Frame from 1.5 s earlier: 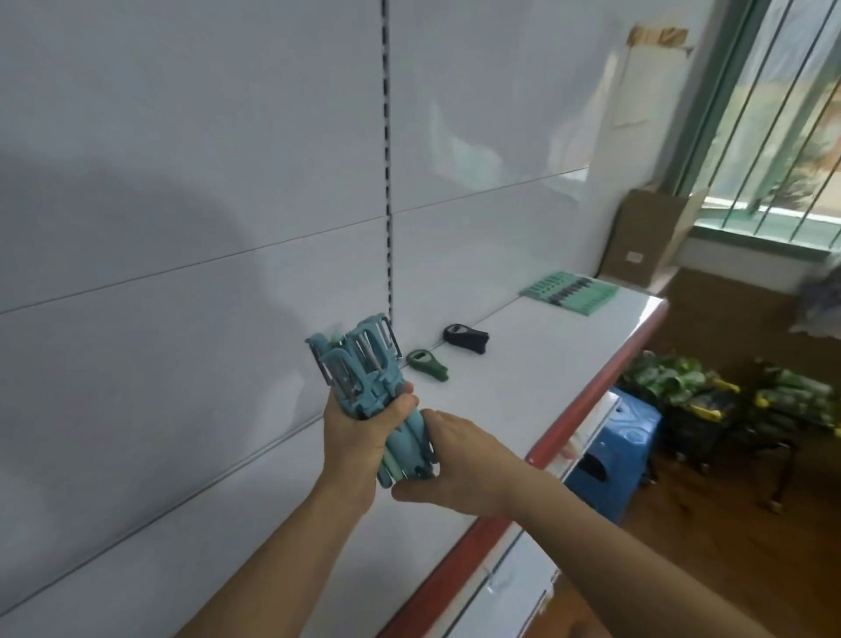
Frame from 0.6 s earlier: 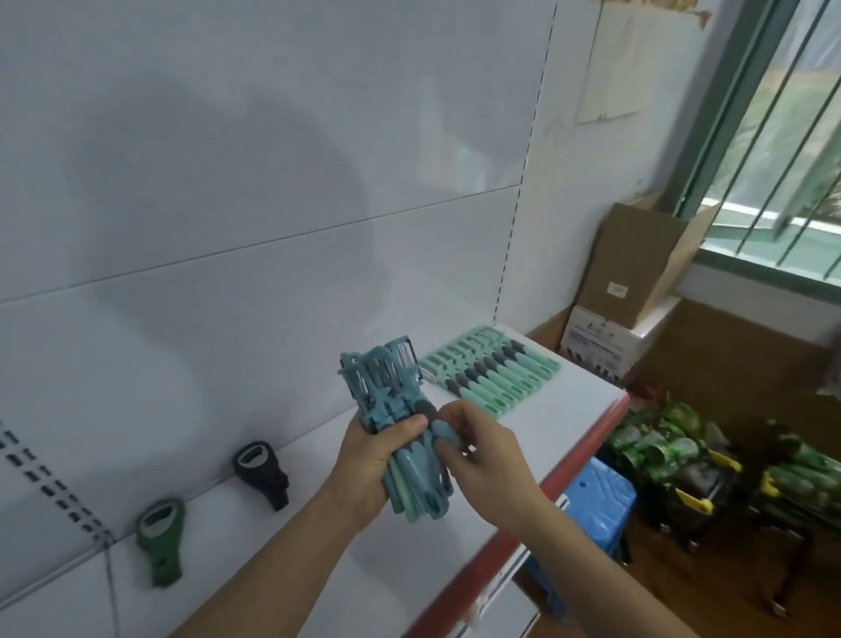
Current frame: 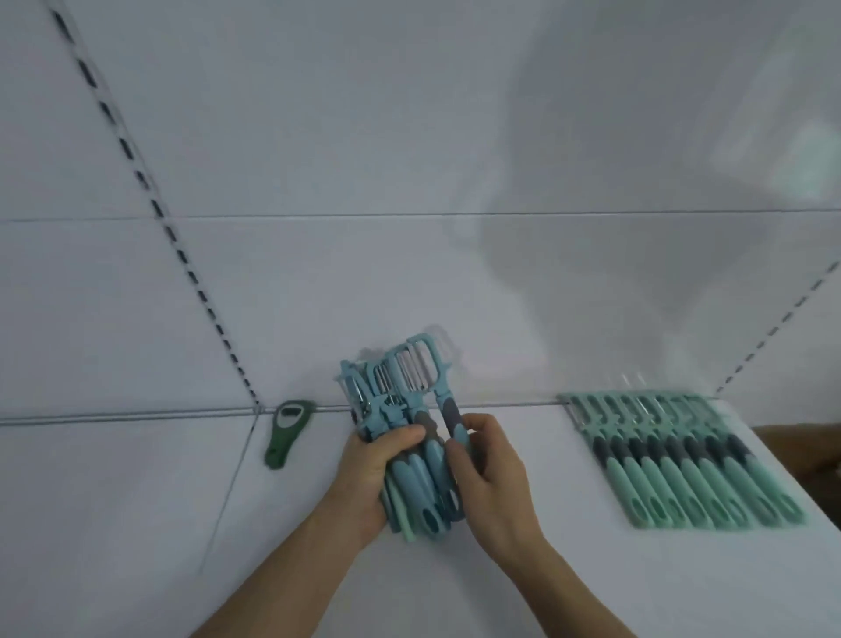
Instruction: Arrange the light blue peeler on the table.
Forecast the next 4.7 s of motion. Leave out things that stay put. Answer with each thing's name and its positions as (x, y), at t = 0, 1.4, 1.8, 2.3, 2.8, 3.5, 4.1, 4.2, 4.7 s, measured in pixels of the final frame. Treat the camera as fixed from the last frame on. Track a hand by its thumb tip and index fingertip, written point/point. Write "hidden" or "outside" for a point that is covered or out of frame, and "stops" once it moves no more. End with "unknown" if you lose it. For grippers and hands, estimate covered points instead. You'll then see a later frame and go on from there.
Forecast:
bunch of blue and green peelers: (397, 441) (200, 468) (190, 472) (39, 488) (4, 496) (8, 479) (170, 452) (228, 450) (296, 446)
light blue peeler: (447, 405) (235, 411) (252, 409) outside (71, 446) outside (173, 474) (239, 472) (260, 485)
green bottle opener: (286, 431) (286, 431) (286, 431) (143, 445) (17, 460) stops
black bottle opener: hidden (357, 417) (363, 415) (235, 429) (260, 433) (173, 424) (143, 446) stops
left hand: (433, 435)/(428, 421) (227, 457)/(238, 452) (215, 460)/(226, 452) (62, 477)/(90, 462) (21, 487)/(55, 473) (18, 470)/(60, 456) (192, 442)/(203, 439) (249, 440)/(257, 439) (318, 441)/(328, 442)
right hand: (450, 439)/(451, 438) (350, 430)/(371, 413) (355, 438)/(369, 422) (197, 452)/(209, 436) (240, 447)/(271, 436) (170, 435)/(177, 447) (333, 472)/(338, 444) (375, 479)/(380, 447) (363, 491)/(370, 490)

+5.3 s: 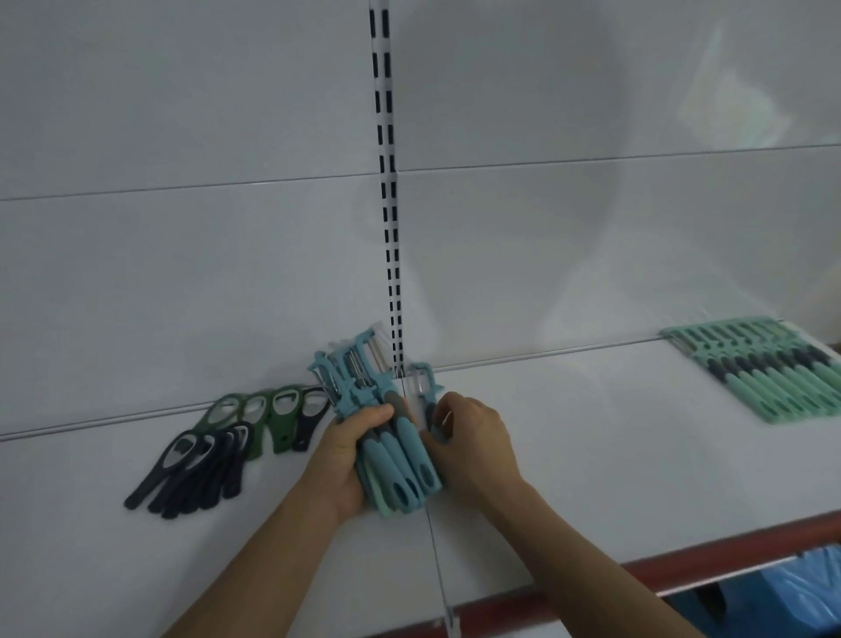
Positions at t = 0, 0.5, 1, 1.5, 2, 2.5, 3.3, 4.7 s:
light blue peeler: hidden (398, 406) (417, 402) (456, 385) (471, 401) (454, 411) (446, 408) (468, 408)
right hand: (424, 427)/(438, 423) (406, 419)/(418, 415) (432, 415)/(430, 404) (471, 403)/(469, 391) (480, 422)/(479, 403) (458, 432)/(456, 409) (426, 453)/(435, 444) (473, 424)/(480, 424)

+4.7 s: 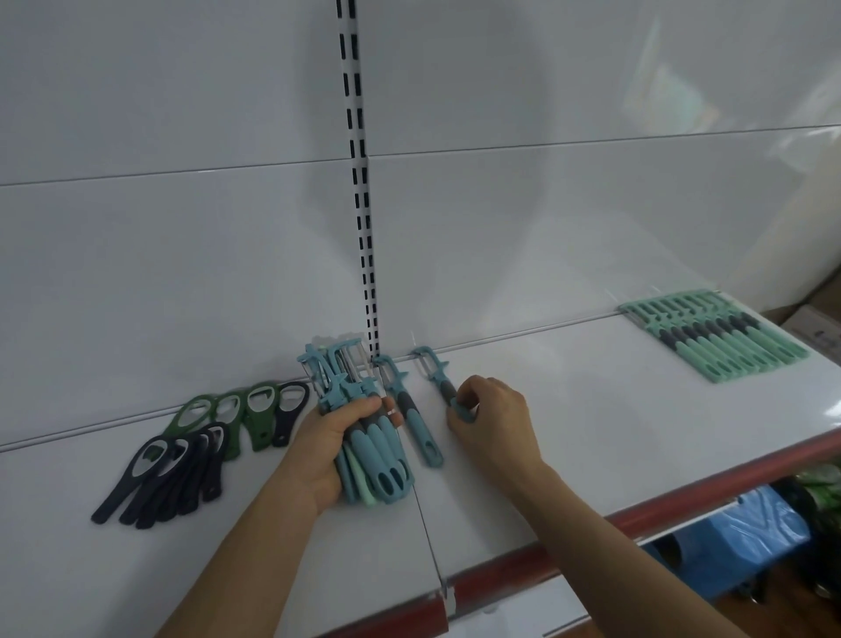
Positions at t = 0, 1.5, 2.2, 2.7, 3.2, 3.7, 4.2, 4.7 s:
bunch of blue and green peelers: (355, 421) (357, 384) (441, 344) (560, 348) (610, 326) (609, 329) (606, 346) (589, 349)
mint green peeler: hidden hidden (502, 313) (663, 315) (677, 324) (677, 330) (710, 316) (710, 316)
left hand: (383, 403)/(386, 396) (369, 374)/(384, 356) (478, 338)/(476, 322) (589, 341)/(585, 329) (643, 327)/(638, 319) (634, 328)/(636, 321) (634, 350)/(629, 337) (614, 359)/(632, 340)
right hand: (453, 406)/(460, 404) (396, 377)/(377, 355) (505, 343)/(481, 342) (653, 343)/(649, 315) (673, 346)/(667, 337) (671, 348)/(668, 340) (640, 355)/(645, 341) (614, 356)/(617, 353)

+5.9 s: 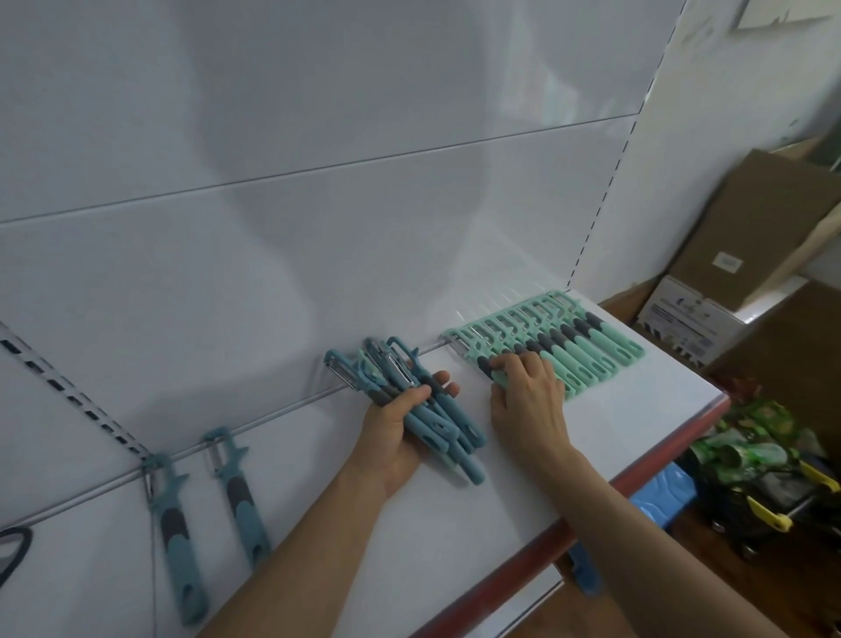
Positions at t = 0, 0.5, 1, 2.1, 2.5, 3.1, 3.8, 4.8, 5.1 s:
bunch of blue and green peelers: (410, 401) (412, 401) (409, 401) (389, 406) (393, 411) (393, 416) (397, 412) (405, 413) (448, 396)
mint green peeler: hidden hidden hidden (418, 384) (475, 367) (471, 378) stops
left hand: (433, 388)/(442, 372) (432, 390)/(438, 371) (437, 401)/(449, 376) (400, 405)/(426, 379) (414, 399)/(417, 383) (411, 404)/(417, 384) (412, 402)/(418, 387) (434, 392)/(428, 384) (476, 381)/(467, 371)
right hand: (502, 387)/(496, 365) (501, 385)/(488, 367) (450, 403)/(453, 399) (438, 399)/(432, 400) (487, 380)/(483, 369) (483, 392)/(480, 384) (471, 388)/(467, 381) (478, 396)/(470, 402) (582, 349)/(576, 349)

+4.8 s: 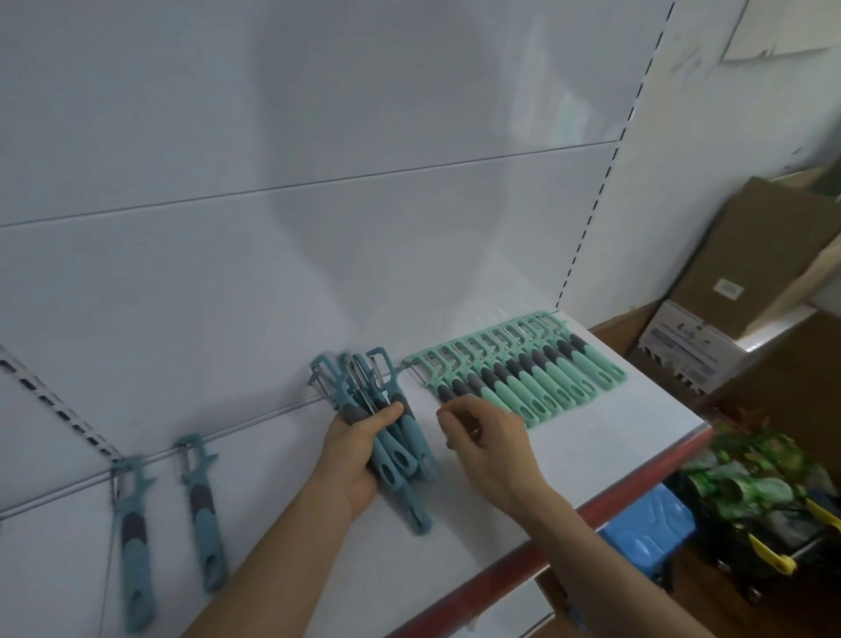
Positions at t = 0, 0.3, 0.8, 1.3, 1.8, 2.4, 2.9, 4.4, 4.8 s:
bunch of blue and green peelers: (374, 428) (418, 413) (441, 405) (316, 448) (181, 504) (16, 575) (104, 529) outside outside
light blue peeler: (134, 539) (134, 539) (134, 539) (134, 539) (134, 539) (116, 546) hidden hidden hidden
light blue peeler: (202, 509) (202, 509) (202, 509) (202, 509) (202, 509) (202, 509) (179, 509) outside outside
light blue peeler: hidden hidden hidden (386, 406) (299, 452) (164, 511) (160, 518) outside outside
left hand: (404, 408)/(400, 400) (446, 399)/(439, 388) (468, 390)/(458, 380) (348, 426)/(351, 419) (222, 475)/(229, 472) (77, 529)/(70, 528) (149, 540)/(99, 522) outside outside
right hand: (445, 414)/(438, 420) (560, 371)/(554, 371) (550, 364)/(545, 360) (397, 423)/(402, 412) (328, 465)/(324, 451) (214, 504)/(215, 475) (212, 524)/(205, 512) (33, 589)/(45, 568) (12, 594)/(24, 568)

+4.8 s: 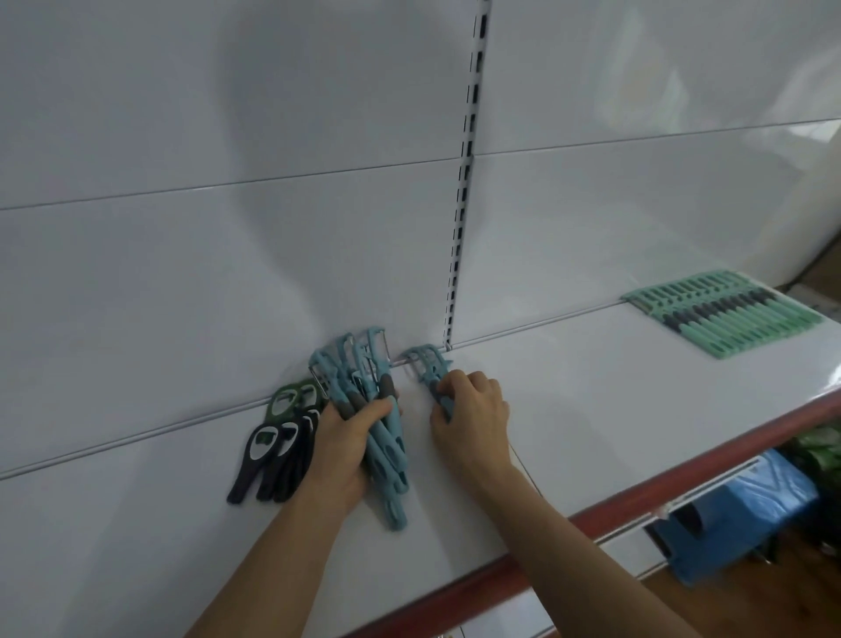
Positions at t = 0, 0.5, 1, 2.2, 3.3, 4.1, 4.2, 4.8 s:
bunch of blue and green peelers: (368, 414) (366, 424) (347, 427) (335, 443) (309, 422) (322, 422) stops
light blue peeler: (444, 378) (427, 382) stops
light blue peeler: (386, 385) (395, 387) (449, 375) (441, 371) (454, 387) stops
light blue peeler: hidden hidden hidden hidden (374, 380) (394, 396) (394, 398) (402, 402)
left hand: (391, 404)/(387, 388) (393, 409)/(391, 390) (374, 408)/(374, 399) (359, 425)/(351, 410) (331, 410)/(335, 385) (341, 404)/(349, 384) (340, 403)/(349, 384) (340, 414)/(351, 395)
right hand: (442, 401)/(443, 389) (403, 398)/(414, 387) (450, 387)/(451, 384) (407, 410)/(413, 401) (400, 402)/(389, 411) (410, 421)/(415, 406) (410, 422)/(416, 410) (417, 420)/(424, 417)

